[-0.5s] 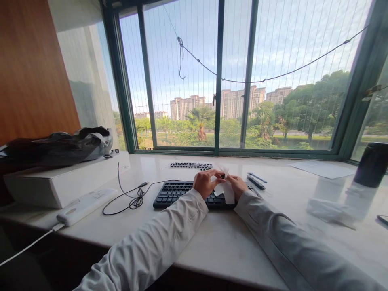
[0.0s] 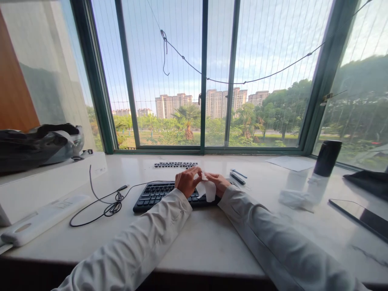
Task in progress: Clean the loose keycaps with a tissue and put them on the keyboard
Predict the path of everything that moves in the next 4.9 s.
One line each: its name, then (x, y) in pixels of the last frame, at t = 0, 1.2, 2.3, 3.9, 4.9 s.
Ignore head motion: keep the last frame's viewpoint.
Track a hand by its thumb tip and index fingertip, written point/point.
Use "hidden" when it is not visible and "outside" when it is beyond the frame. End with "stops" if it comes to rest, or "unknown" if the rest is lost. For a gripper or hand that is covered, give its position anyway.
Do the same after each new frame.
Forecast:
black keycap: hidden hidden (204, 172) (191, 192) (191, 189)
left hand: (204, 175)/(201, 177) (207, 178)/(203, 172) (205, 175)/(204, 169) (189, 195)/(193, 190) (192, 191)/(193, 189)
right hand: (205, 174)/(200, 175) (204, 171)/(204, 177) (209, 167)/(205, 173) (204, 171)/(204, 177) (203, 173)/(203, 179)

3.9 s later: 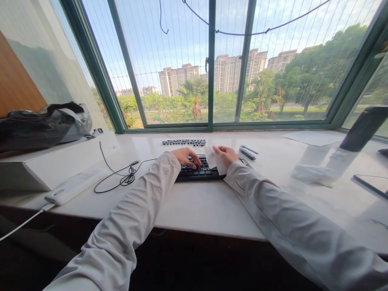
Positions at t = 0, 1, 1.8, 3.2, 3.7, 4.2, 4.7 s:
left hand: (196, 169)/(200, 165) (199, 166)/(200, 164) (199, 167)/(200, 163) (199, 169)/(193, 163) (200, 170)/(194, 160) (193, 157)/(187, 153) (182, 153)/(182, 150)
right hand: (212, 147)/(211, 153) (210, 149)/(210, 154) (210, 149)/(210, 154) (206, 167)/(199, 166) (205, 168)/(199, 167) (207, 166)/(199, 162) (209, 161)/(201, 156)

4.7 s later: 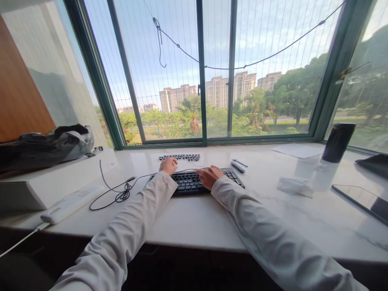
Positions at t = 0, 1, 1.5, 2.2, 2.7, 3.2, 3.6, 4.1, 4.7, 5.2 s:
white tissue: hidden (206, 176) (213, 163) (208, 175) (207, 177) (204, 178) (205, 180) (205, 174) (202, 178) (204, 179)
black keycap: hidden hidden (201, 150) (200, 164) hidden hidden hidden (203, 163) hidden hidden
left hand: (177, 168)/(177, 165) (190, 161)/(189, 160) (203, 153)/(201, 151) (203, 166)/(203, 163) (202, 168)/(206, 158) stops
right hand: (201, 176)/(194, 171) (208, 170)/(205, 165) (214, 159)/(214, 160) (204, 161)/(202, 162) (202, 165)/(200, 168) (201, 165)/(201, 170) (202, 165)/(202, 168) (206, 157)/(205, 161) (202, 166)/(201, 164) (203, 164)/(202, 166)

